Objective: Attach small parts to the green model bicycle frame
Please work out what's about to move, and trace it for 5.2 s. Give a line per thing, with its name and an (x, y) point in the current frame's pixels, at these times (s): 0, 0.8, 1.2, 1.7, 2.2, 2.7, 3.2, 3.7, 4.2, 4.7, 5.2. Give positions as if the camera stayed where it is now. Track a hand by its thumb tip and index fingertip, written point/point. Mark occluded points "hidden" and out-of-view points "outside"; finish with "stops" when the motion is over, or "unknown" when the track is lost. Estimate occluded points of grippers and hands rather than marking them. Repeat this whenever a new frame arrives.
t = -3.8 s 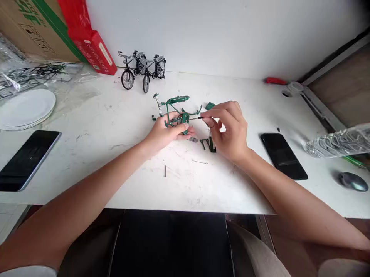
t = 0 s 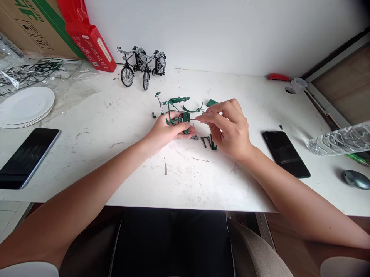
left hand: (192, 123)/(190, 118) (193, 127)/(191, 118) (193, 127)/(192, 119) (194, 126)/(191, 116) (193, 125)/(191, 114) (188, 122)/(187, 110) (191, 124)/(189, 111) (190, 124)/(189, 115) (189, 125)/(190, 118) (188, 125)/(189, 114) (186, 124)/(185, 110)
right hand: (211, 116)/(197, 119) (199, 119)/(212, 128) (200, 122)/(204, 124) (199, 124)/(204, 126) (199, 123)/(209, 132) (198, 123)/(202, 130) (199, 119)/(204, 139) (197, 125)/(196, 130) (198, 119)/(194, 135) (198, 121)/(200, 125) (195, 125)/(193, 127)

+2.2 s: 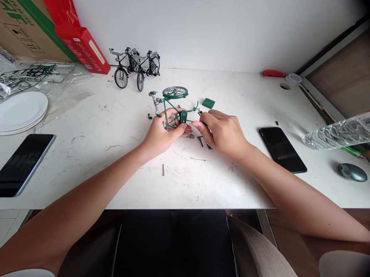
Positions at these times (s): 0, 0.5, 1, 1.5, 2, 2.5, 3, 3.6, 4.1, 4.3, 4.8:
left hand: (189, 124)/(186, 114) (184, 122)/(182, 109) (186, 123)/(184, 111) (185, 124)/(184, 114) (185, 125)/(186, 118) (184, 125)/(184, 113) (181, 124)/(181, 110) (182, 126)/(182, 112) stops
right hand: (193, 122)/(205, 131) (193, 123)/(198, 130) (194, 119)/(200, 138) (192, 124)/(192, 130) (192, 119)/(190, 135) (192, 120)/(196, 124) (191, 125)/(189, 127) (190, 123)/(189, 133) (191, 118)/(189, 134) (190, 122)/(191, 127) (189, 119)/(188, 133)

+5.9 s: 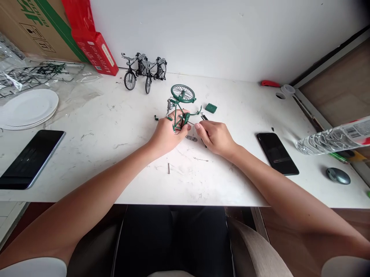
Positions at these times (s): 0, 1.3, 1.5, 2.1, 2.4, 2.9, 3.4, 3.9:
green model bicycle frame: (180, 111) (183, 108) (184, 106) (184, 110) (184, 109) (184, 106) (176, 101) (189, 105)
small thin screwdriver: (197, 126) (200, 125) (201, 123) (201, 126) (202, 126) (203, 118) (193, 114) (208, 117)
left hand: (188, 127)/(188, 113) (187, 124)/(196, 113) (189, 124)/(197, 111) (190, 127)/(196, 113) (190, 126)/(195, 114) (189, 122)/(196, 109) (184, 115)/(187, 101) (189, 120)/(193, 110)
right hand: (196, 121)/(203, 134) (205, 117)/(201, 139) (208, 116)/(202, 139) (200, 126)/(195, 136) (203, 122)/(197, 138) (199, 116)/(199, 133) (194, 112)/(191, 126) (198, 116)/(198, 110)

